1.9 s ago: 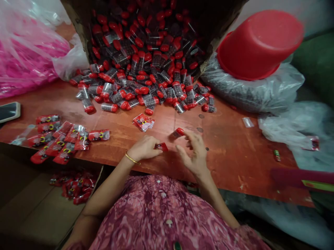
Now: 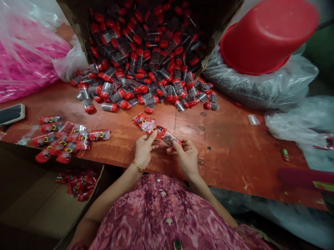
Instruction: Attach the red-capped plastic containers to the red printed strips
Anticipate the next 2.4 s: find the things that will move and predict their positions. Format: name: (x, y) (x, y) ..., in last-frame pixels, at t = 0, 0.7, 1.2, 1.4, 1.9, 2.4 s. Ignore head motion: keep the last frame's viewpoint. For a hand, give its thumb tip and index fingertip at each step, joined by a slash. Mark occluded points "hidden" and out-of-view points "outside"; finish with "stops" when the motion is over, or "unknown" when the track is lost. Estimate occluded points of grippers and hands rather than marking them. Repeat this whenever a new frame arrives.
red-capped clear plastic container: (172, 140) (168, 140) (163, 135) (160, 134) (150, 136) (101, 129)
red printed sleeve strip: (156, 131) (155, 133) (157, 132) (155, 131) (147, 134) (98, 131)
left hand: (159, 130)/(157, 135) (160, 132)/(158, 133) (162, 131)/(164, 135) (163, 132)/(164, 135) (155, 135)/(157, 139) (100, 124)/(105, 125)
right hand: (173, 141)/(177, 141) (171, 140)/(174, 140) (166, 138)/(166, 133) (166, 140)/(165, 135) (155, 141)/(154, 137) (149, 142)/(146, 141)

